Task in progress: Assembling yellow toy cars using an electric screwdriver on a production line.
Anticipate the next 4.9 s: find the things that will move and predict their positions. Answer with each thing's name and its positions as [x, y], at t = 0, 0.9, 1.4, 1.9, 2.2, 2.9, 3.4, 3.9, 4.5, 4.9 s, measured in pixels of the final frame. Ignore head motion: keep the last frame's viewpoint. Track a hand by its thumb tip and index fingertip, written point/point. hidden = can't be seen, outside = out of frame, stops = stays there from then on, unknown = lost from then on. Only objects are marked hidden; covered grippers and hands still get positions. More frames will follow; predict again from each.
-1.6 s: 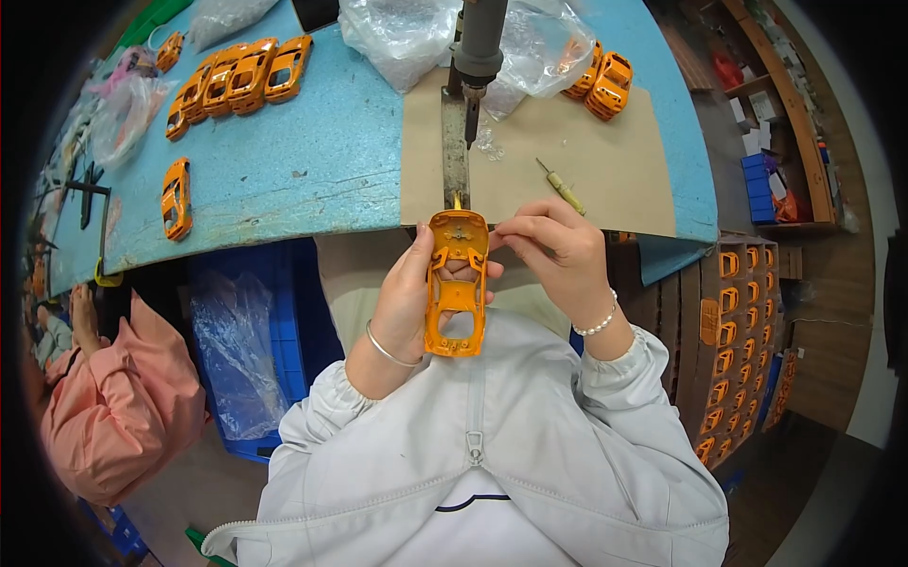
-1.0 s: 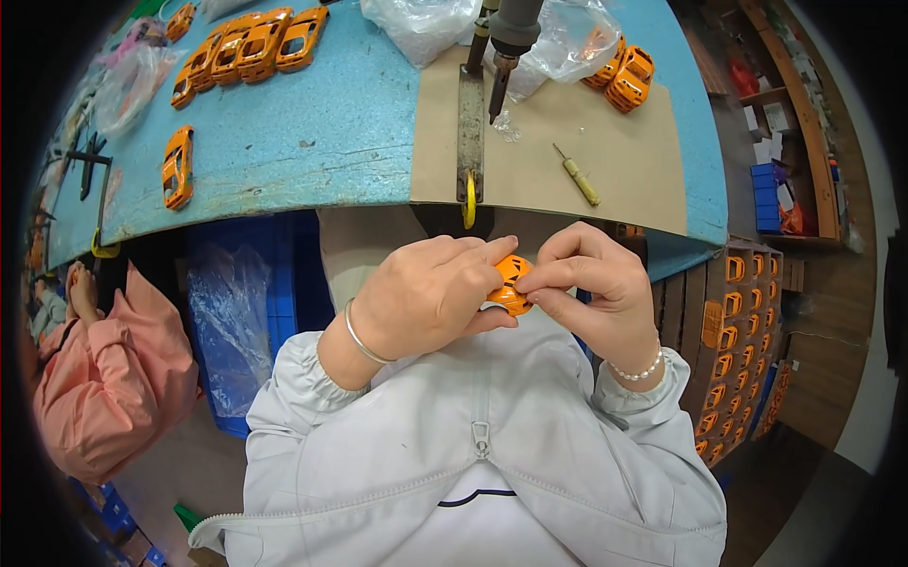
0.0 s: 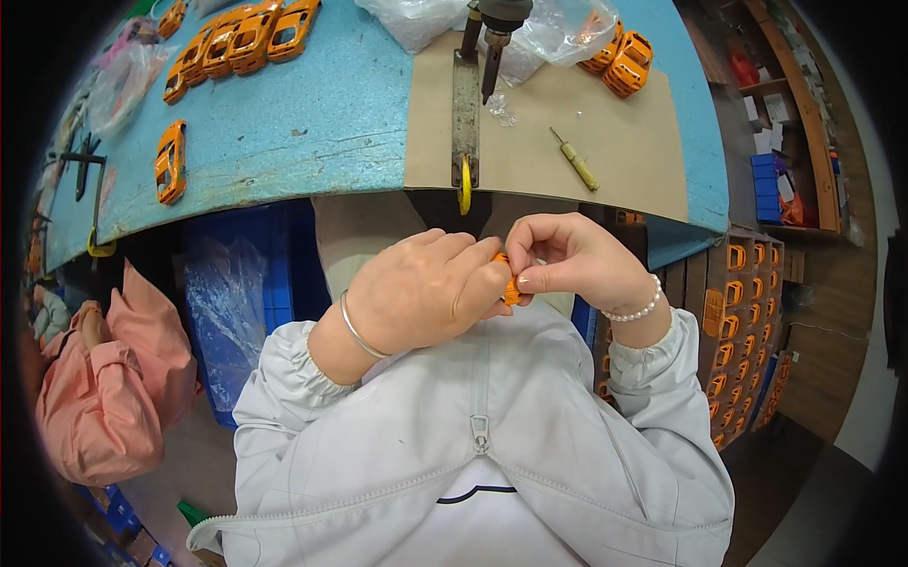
yellow toy car shell: [505, 281] [505, 288] [441, 239] [510, 180] [523, 186] [260, 126] [200, 138] stops
yellow toy car shell: [630, 62] [630, 62] [630, 62] [630, 62] [630, 62] [630, 62] [654, 82] [460, 265] [456, 264] [468, 272]
left hand: [495, 304]/[500, 269] [497, 311]/[497, 283] [418, 188]/[441, 173] [449, 141]/[475, 112] [462, 149]/[481, 109] [272, 140]/[254, 110] [358, 212]/[375, 188] [470, 225]/[486, 196] [444, 206]/[466, 202] [449, 204]/[472, 206]
right hand: [517, 280]/[521, 274] [512, 287]/[524, 272] [484, 247]/[472, 268] [591, 199]/[529, 256] [603, 207]/[535, 267] [615, 123]/[616, 106] [638, 117]/[652, 84] [574, 143]/[573, 140] [588, 110]/[596, 111] [517, 225]/[517, 216]

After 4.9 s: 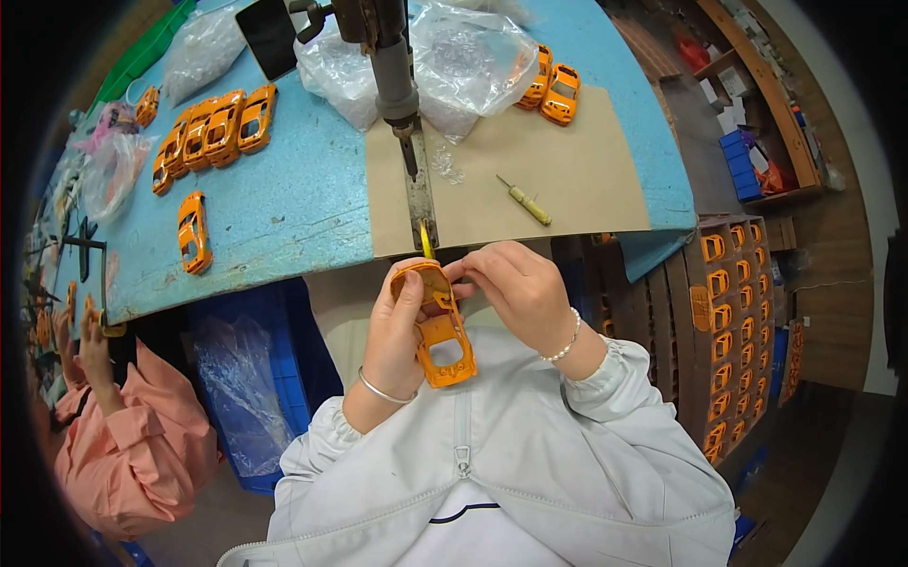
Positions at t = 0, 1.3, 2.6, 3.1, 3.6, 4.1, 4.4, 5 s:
yellow toy car shell: [437, 325] [399, 326] [430, 251] [392, 292] [410, 294] [416, 306] [441, 330] [458, 337]
left hand: [410, 268]/[433, 264] [437, 328]/[426, 289] [354, 195]/[409, 194] [343, 259]/[386, 235] [358, 255]/[408, 237] [366, 255]/[424, 246] [463, 365]/[436, 311] [474, 370]/[455, 326]
right hand: [475, 274]/[472, 267] [463, 322]/[457, 319] [500, 242]/[471, 308] [469, 186]/[470, 180] [457, 196]/[462, 192] [473, 245]/[468, 242] [494, 303]/[487, 295] [484, 336]/[478, 325]

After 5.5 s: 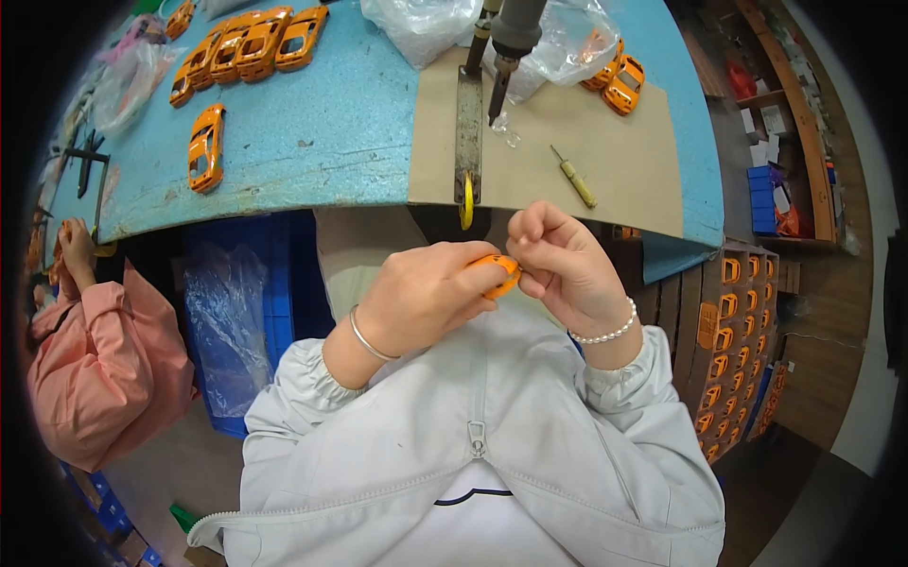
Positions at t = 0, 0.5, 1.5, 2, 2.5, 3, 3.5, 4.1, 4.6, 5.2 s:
yellow toy car shell: [497, 276] [486, 199] [533, 204] [417, 176] [240, 139] stops
small yellow-handled pick tool: [575, 180] [575, 180] [575, 180] [575, 180] [563, 184] [416, 258] [427, 264] [422, 261] [434, 265] [450, 256]
left hand: [493, 299]/[490, 267] [440, 141]/[482, 124] [478, 161]/[496, 122] [399, 160]/[394, 118] [359, 171]/[357, 149] [389, 217]/[414, 226] [405, 221]/[427, 232] [404, 220]/[424, 231] [418, 221]/[438, 235] [436, 212]/[456, 229]
right hand: [521, 250]/[525, 247] [540, 223]/[499, 263] [604, 220]/[553, 271] [542, 226]/[528, 239] [560, 210]/[574, 201] [476, 247]/[507, 179] [516, 214]/[568, 157] [592, 165]/[626, 149] [611, 124]/[654, 114] [676, 299]/[678, 296]

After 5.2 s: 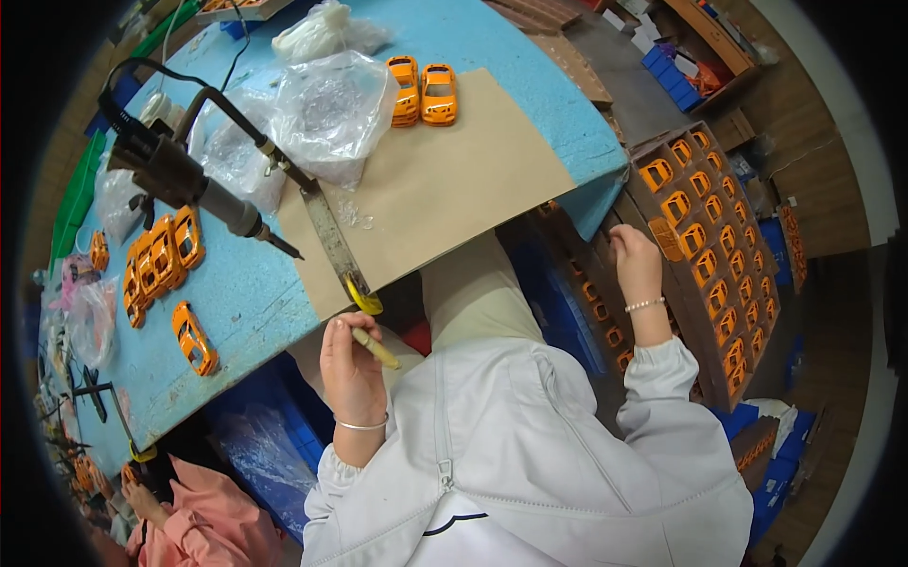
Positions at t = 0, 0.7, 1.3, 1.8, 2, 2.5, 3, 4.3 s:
small yellow-handled pick tool: [373, 346] [401, 326] [427, 186] stops
handful of small clear plastic parts: hidden hidden hidden hidden hidden [322, 95] [453, 138] [439, 175]
left hand: [337, 324]/[359, 327] [366, 304]/[389, 299] [320, 335]/[327, 320] [262, 296]/[253, 283] [261, 300]/[254, 288] stops
right hand: [611, 243]/[614, 238] [434, 323]/[425, 308] [439, 197]/[451, 187] [330, 122]/[322, 106] [317, 134]/[319, 112] [317, 94]/[322, 101] [449, 128]/[447, 139] [447, 136]/[433, 131]

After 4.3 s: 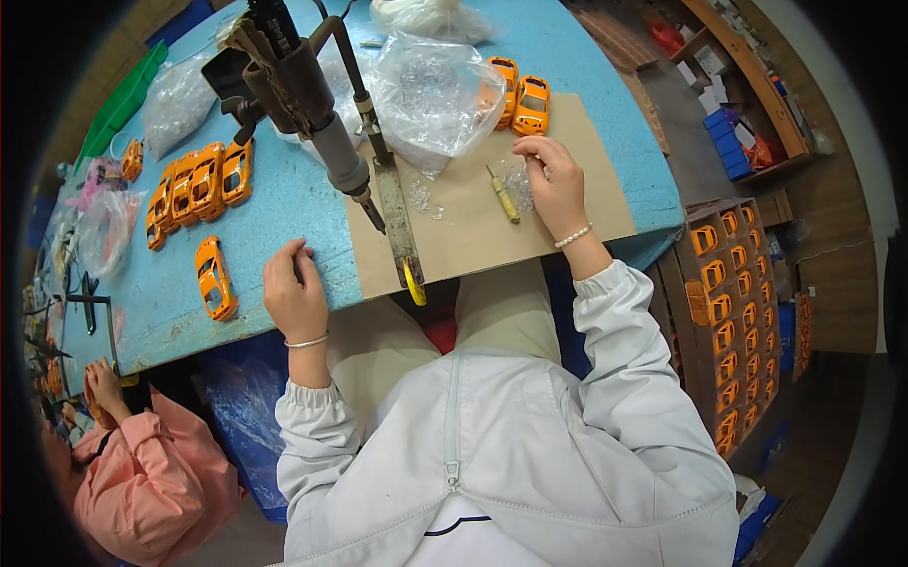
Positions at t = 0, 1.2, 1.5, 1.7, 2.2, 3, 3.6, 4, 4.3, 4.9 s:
right hand: [533, 149]/[521, 139] [499, 174]/[500, 166] [476, 85]/[468, 79] [421, 102]/[433, 90] [422, 69]/[424, 75] [529, 153]/[523, 158] [522, 97]/[512, 95] [329, 105]/[317, 96] [349, 134]/[335, 107] [315, 96]/[323, 95]

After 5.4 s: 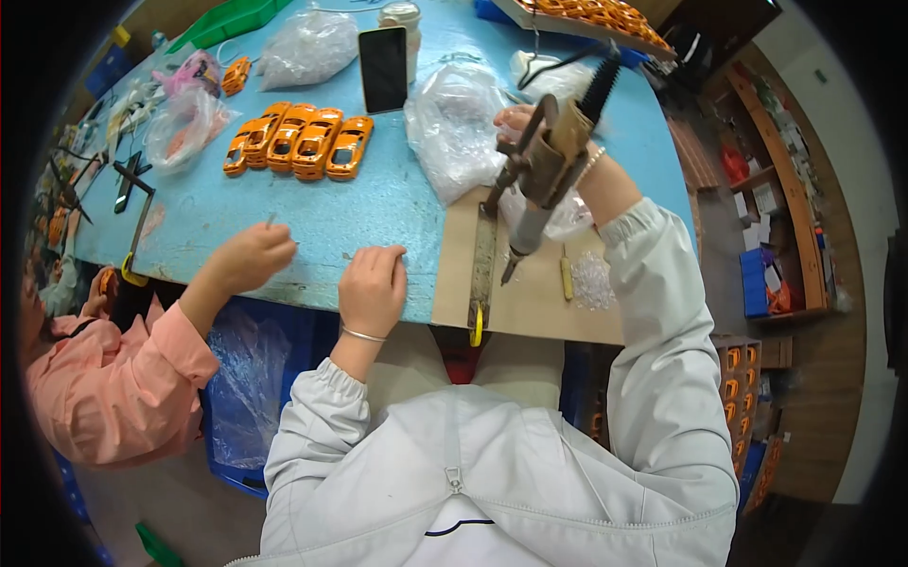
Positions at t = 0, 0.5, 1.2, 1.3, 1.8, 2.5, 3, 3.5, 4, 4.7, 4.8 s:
yellow toy car shell: [615, 213] [615, 213] [615, 213] [615, 213] [615, 213] [615, 213] [615, 213] [615, 213] [608, 209] [502, 402] [484, 397]
handful of small clear plastic parts: [504, 125] [528, 242] [506, 261] stops
right hand: [504, 119]/[494, 123] [523, 237]/[521, 235] [504, 263]/[506, 253] [506, 263]/[508, 252] [521, 257]/[516, 251] [525, 246]/[520, 240] [526, 246]/[518, 238] [536, 252]/[534, 239] [614, 216]/[619, 204] [552, 378]/[527, 371] [561, 350]/[552, 342]

